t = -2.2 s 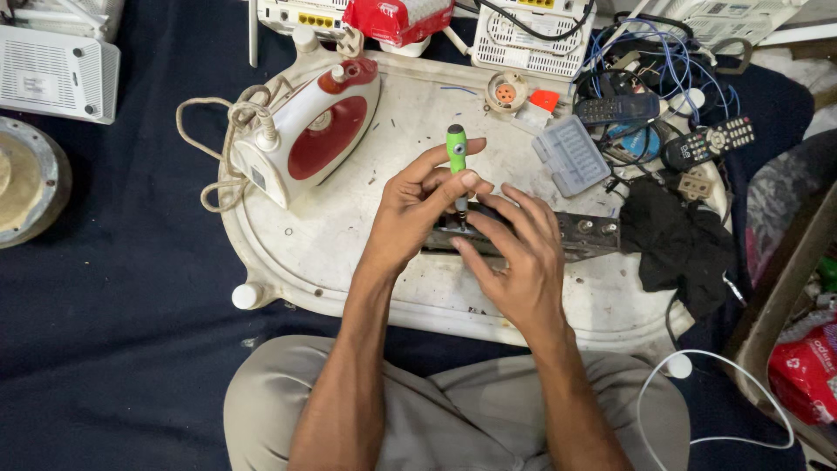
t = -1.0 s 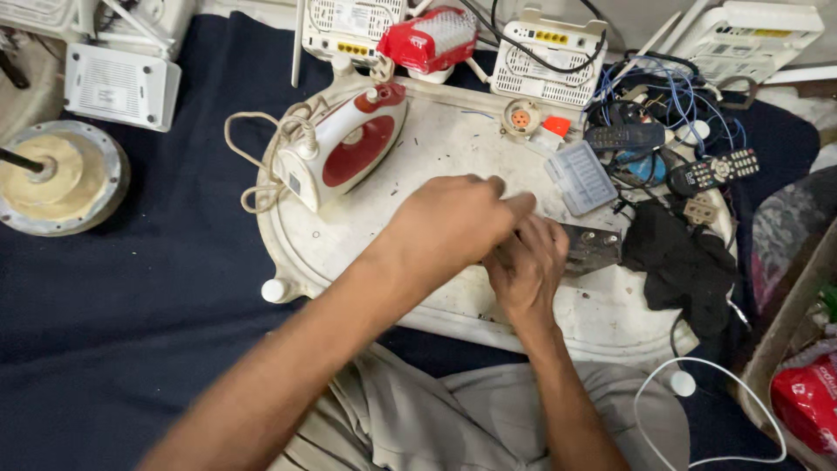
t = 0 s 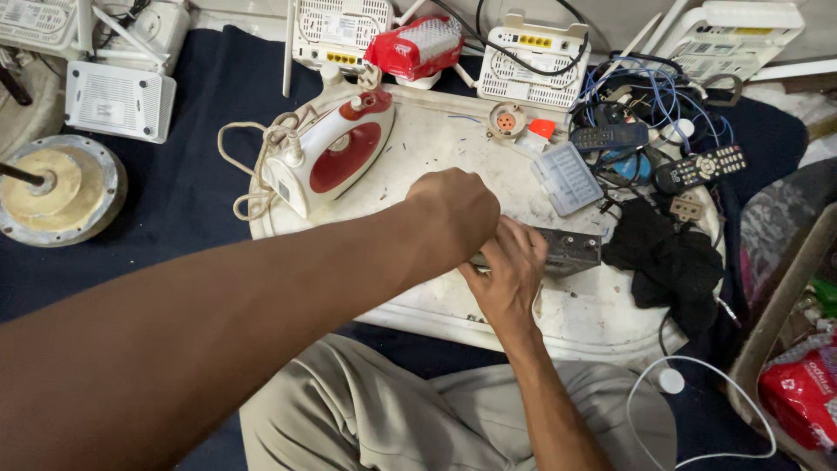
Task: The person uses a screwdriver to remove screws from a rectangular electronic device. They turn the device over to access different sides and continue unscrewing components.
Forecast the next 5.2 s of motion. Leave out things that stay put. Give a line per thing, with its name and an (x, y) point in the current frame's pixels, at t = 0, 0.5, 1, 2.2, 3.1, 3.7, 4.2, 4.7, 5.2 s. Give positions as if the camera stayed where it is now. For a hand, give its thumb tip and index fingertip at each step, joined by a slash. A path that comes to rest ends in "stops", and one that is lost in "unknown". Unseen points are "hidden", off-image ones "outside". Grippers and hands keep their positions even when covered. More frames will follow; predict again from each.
green-handled screwdriver: hidden (480, 270) hidden hidden (481, 268) (440, 236) (401, 205) (443, 238) (442, 239)
left hand: (453, 245)/(457, 235) (450, 264)/(461, 251) (481, 251)/(480, 246) (470, 248)/(471, 243) (461, 249)/(466, 243) (447, 248)/(444, 239) (421, 202)/(399, 196) (450, 253)/(449, 211) (451, 253)/(450, 208)
right hand: (452, 255)/(473, 230) (457, 255)/(482, 218) (461, 250)/(474, 237) (461, 249)/(475, 234) (455, 255)/(478, 230) (456, 254)/(468, 239) (466, 243)/(466, 234) (479, 305)/(485, 292) (484, 328)/(483, 320)

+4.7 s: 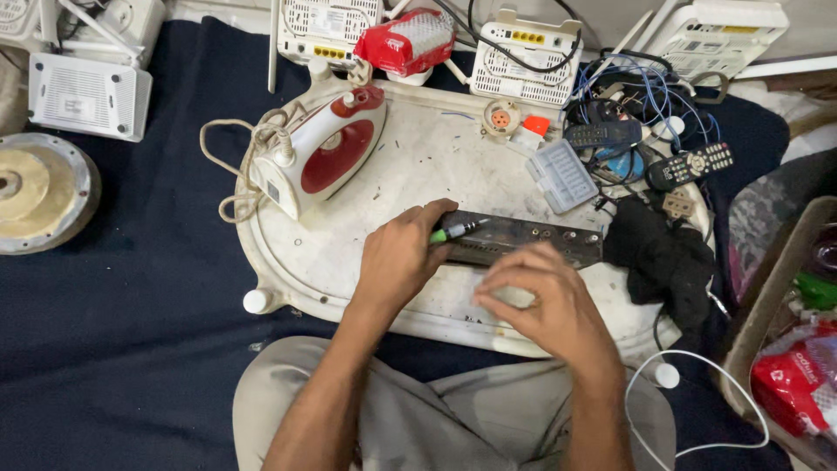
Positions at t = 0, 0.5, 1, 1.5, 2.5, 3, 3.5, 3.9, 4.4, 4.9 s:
green-handled screwdriver: (443, 235) (442, 237) (442, 237) (402, 216) (401, 200) (415, 204) (431, 204) (424, 211) (427, 202) (440, 186)
left hand: (450, 251)/(449, 208) (451, 251)/(451, 206) (450, 249)/(449, 206) (418, 212)/(405, 194) (426, 202)/(407, 195) (438, 212)/(419, 199) (446, 210)/(420, 206) (449, 197)/(417, 201) (463, 190)/(420, 200) (443, 208)/(441, 192)
right hand: (481, 304)/(486, 290) (480, 325)/(478, 317) (485, 287)/(482, 273) (441, 263)/(467, 201) (440, 254)/(448, 213) (441, 255)/(450, 217) (443, 255)/(456, 220) (441, 252)/(455, 220) (454, 254)/(444, 231) (451, 250)/(442, 227)

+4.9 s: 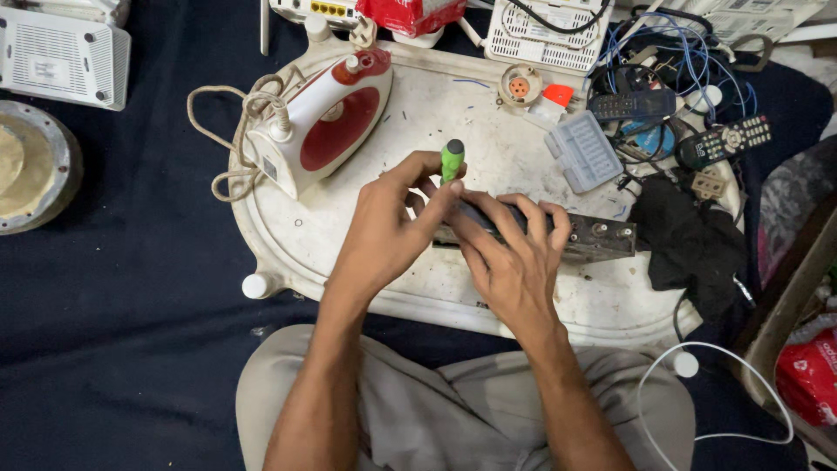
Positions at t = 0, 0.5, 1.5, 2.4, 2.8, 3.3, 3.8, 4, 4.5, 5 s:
green-handled screwdriver: (451, 166) (428, 159) (425, 168) (411, 168) (425, 165) (410, 159) (417, 162) (389, 157) (459, 201) (456, 199)
left hand: (455, 191)/(452, 173) (464, 164)/(418, 152) (457, 166)/(414, 142) (445, 170)/(411, 142) (449, 179)/(418, 156) (443, 170)/(398, 166) (443, 167)/(412, 169) (409, 158)/(414, 154) (468, 211)/(472, 184) (466, 208)/(469, 180)
right hand: (461, 236)/(452, 211) (459, 236)/(472, 204) (458, 235)/(471, 200) (458, 232)/(470, 201) (459, 233)/(470, 203) (456, 230)/(471, 200) (464, 223)/(470, 213) (468, 224)/(474, 217) (490, 264)/(493, 247) (476, 301)/(479, 296)

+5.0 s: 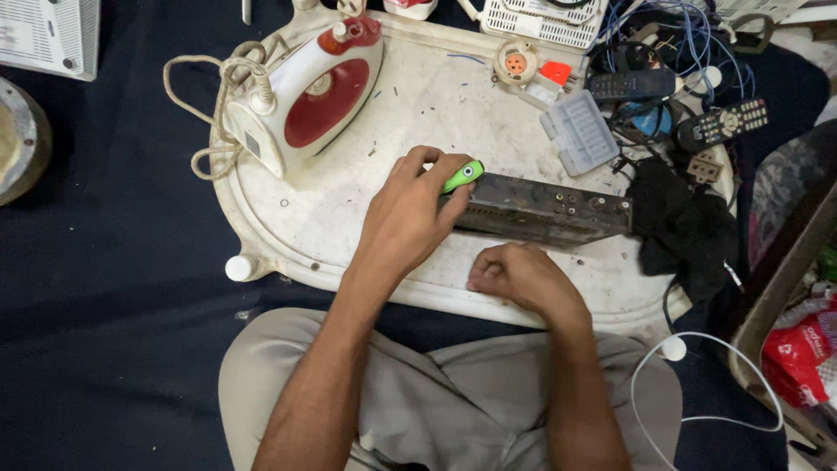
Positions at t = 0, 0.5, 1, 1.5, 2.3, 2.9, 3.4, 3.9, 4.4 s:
green-handled screwdriver: (455, 181) (449, 183) (434, 181) (439, 191) (442, 195) (444, 195) (454, 190) stops
left hand: (466, 190)/(468, 161) (463, 192)/(462, 166) (451, 191)/(456, 164) (456, 213)/(460, 177) (450, 216)/(468, 194) (468, 217)/(469, 193) (474, 203)/(467, 181) (474, 204)/(466, 180) (466, 210)/(468, 189)
right hand: (472, 287)/(475, 281) (471, 283)/(473, 278) (491, 252)/(494, 203) (506, 221)/(503, 199) (501, 217)/(501, 200) (498, 212)/(505, 199) stops

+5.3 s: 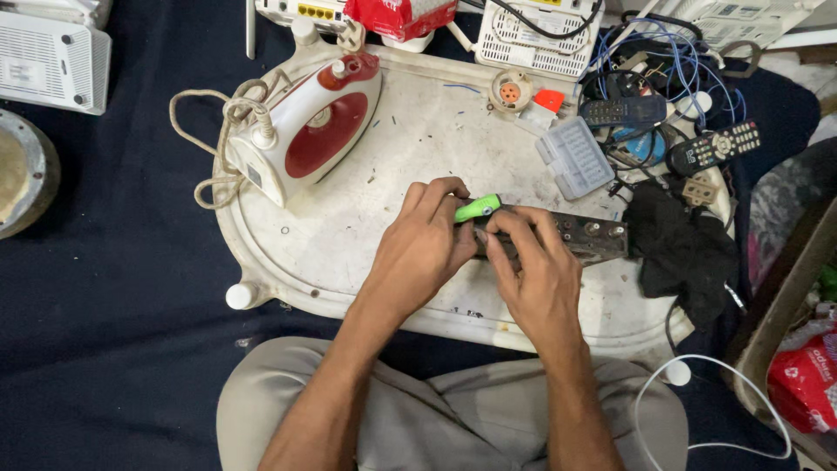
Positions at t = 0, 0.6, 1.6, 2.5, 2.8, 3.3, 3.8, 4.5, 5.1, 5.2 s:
green-handled screwdriver: (471, 211) (457, 211) (451, 210) (456, 215) (455, 214) (463, 220) (464, 222) (483, 236) (492, 242) (493, 242)
left hand: (470, 234)/(463, 206) (465, 232)/(466, 208) (453, 229)/(460, 212) (467, 238)/(465, 211) (466, 237)/(466, 210) (472, 243)/(473, 213) (475, 243)/(476, 215) (477, 253)/(479, 221) (474, 246)/(475, 227) (475, 246)/(479, 225)
right hand: (487, 238)/(494, 220) (484, 237)/(494, 224) (485, 240)/(490, 221) (480, 235)/(489, 220) (483, 236)/(494, 221) (488, 241)/(497, 225) (491, 242)/(499, 224) (502, 246)/(503, 220) (506, 255)/(506, 224) (506, 253)/(507, 224)

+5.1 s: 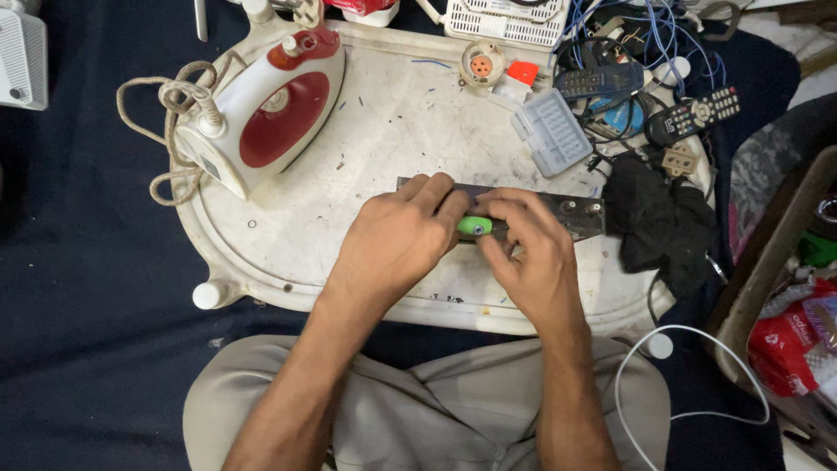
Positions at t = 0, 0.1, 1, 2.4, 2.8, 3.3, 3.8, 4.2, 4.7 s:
green-handled screwdriver: (468, 225) (470, 225) (439, 193) (435, 200) (435, 201) (452, 204) (472, 219) (414, 206) (450, 209)
left hand: (450, 230)/(450, 210) (451, 230)/(454, 208) (454, 207)/(446, 179) (451, 218)/(454, 189) (453, 220)/(452, 193) (453, 217)/(458, 195) (449, 229)/(456, 191) (435, 217)/(425, 192) (442, 225)/(453, 193)
right hand: (485, 238)/(483, 205) (484, 236)/(484, 205) (473, 224)/(482, 206) (470, 216)/(479, 197) (471, 219)/(481, 202) (476, 218)/(483, 199) (484, 227)/(482, 189) (477, 211)/(481, 194) (479, 210)/(486, 193)

